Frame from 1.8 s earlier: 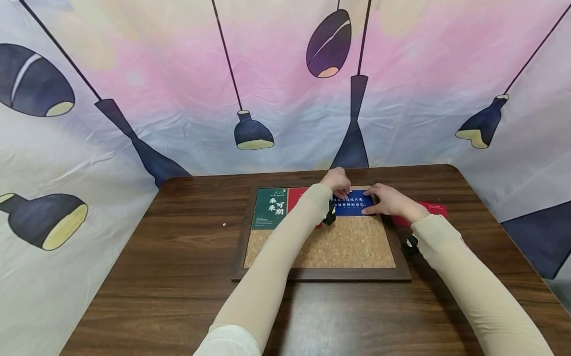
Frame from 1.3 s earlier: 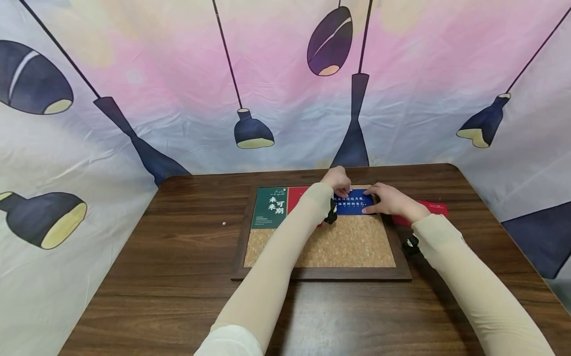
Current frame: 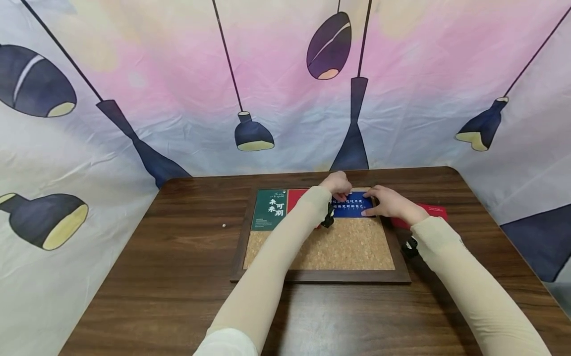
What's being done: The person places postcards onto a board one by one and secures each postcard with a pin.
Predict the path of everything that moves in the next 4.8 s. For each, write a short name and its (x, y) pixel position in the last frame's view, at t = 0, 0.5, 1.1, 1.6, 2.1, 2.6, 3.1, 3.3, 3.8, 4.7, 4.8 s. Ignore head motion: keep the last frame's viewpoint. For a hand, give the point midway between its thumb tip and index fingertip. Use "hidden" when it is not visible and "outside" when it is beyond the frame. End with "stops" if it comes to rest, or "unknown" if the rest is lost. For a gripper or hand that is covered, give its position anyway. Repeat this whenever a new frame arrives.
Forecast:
red postcard with two horizontal lines of white text: (430, 212) (430, 212) (430, 212) (430, 212) (430, 212) (430, 212) (430, 212) (430, 212) (425, 218) (417, 229) (415, 227)
left hand: (342, 190) (336, 192) (326, 200) (322, 205) stops

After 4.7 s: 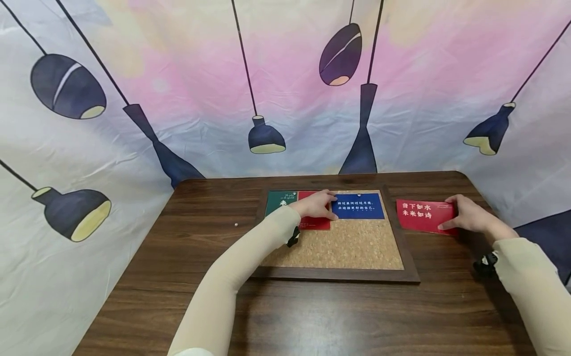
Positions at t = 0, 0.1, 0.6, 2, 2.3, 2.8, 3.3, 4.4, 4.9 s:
red postcard with two horizontal lines of white text: (426, 217) (424, 215) (428, 212) (428, 205) (412, 209) (385, 215) (374, 225) (366, 241) (362, 242)
right hand: (441, 214) (441, 212) (444, 202) (445, 193) (426, 197) (400, 201) (387, 210) (378, 227) (373, 227)

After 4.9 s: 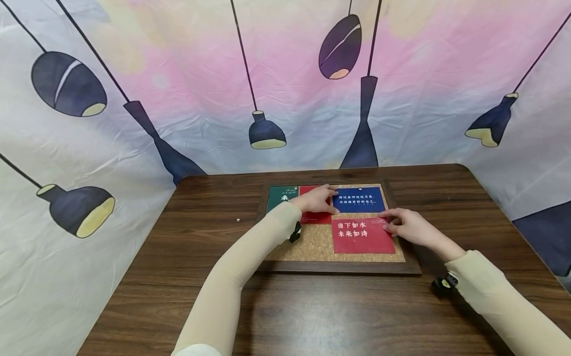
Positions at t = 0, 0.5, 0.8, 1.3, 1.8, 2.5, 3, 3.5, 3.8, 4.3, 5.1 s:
left hand: (333, 203) (333, 203) (333, 203) (333, 202) (333, 203) (332, 204) (328, 203) (272, 195) (239, 205) (231, 218) (231, 218)
right hand: (374, 221) (381, 221) (386, 229) (387, 247) (388, 253) stops

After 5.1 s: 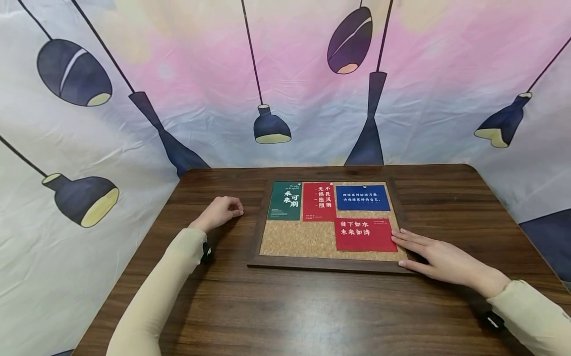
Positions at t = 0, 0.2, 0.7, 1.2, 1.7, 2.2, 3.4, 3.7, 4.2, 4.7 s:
small white push pin: (241, 212) (243, 208) (254, 204) (261, 201) (266, 199) (268, 199) (272, 200) (274, 198) (277, 197) (279, 197)
left hand: (234, 213) (236, 209) (247, 204) (254, 202) (259, 199) (261, 199) (266, 198) (265, 198) (270, 198) (274, 196)

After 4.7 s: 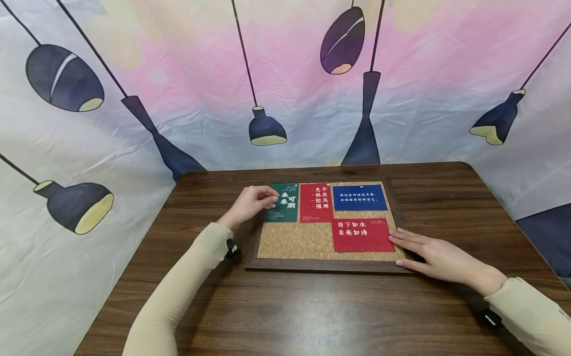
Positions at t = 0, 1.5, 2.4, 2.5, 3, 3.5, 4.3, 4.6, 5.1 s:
small white push pin: (276, 199) (325, 201) (352, 205) (353, 205) (355, 205) (365, 207) (381, 218) stops
left hand: (270, 198) (319, 201) (347, 207) (347, 207) (349, 205) (359, 207) (376, 219) (377, 221) (381, 223)

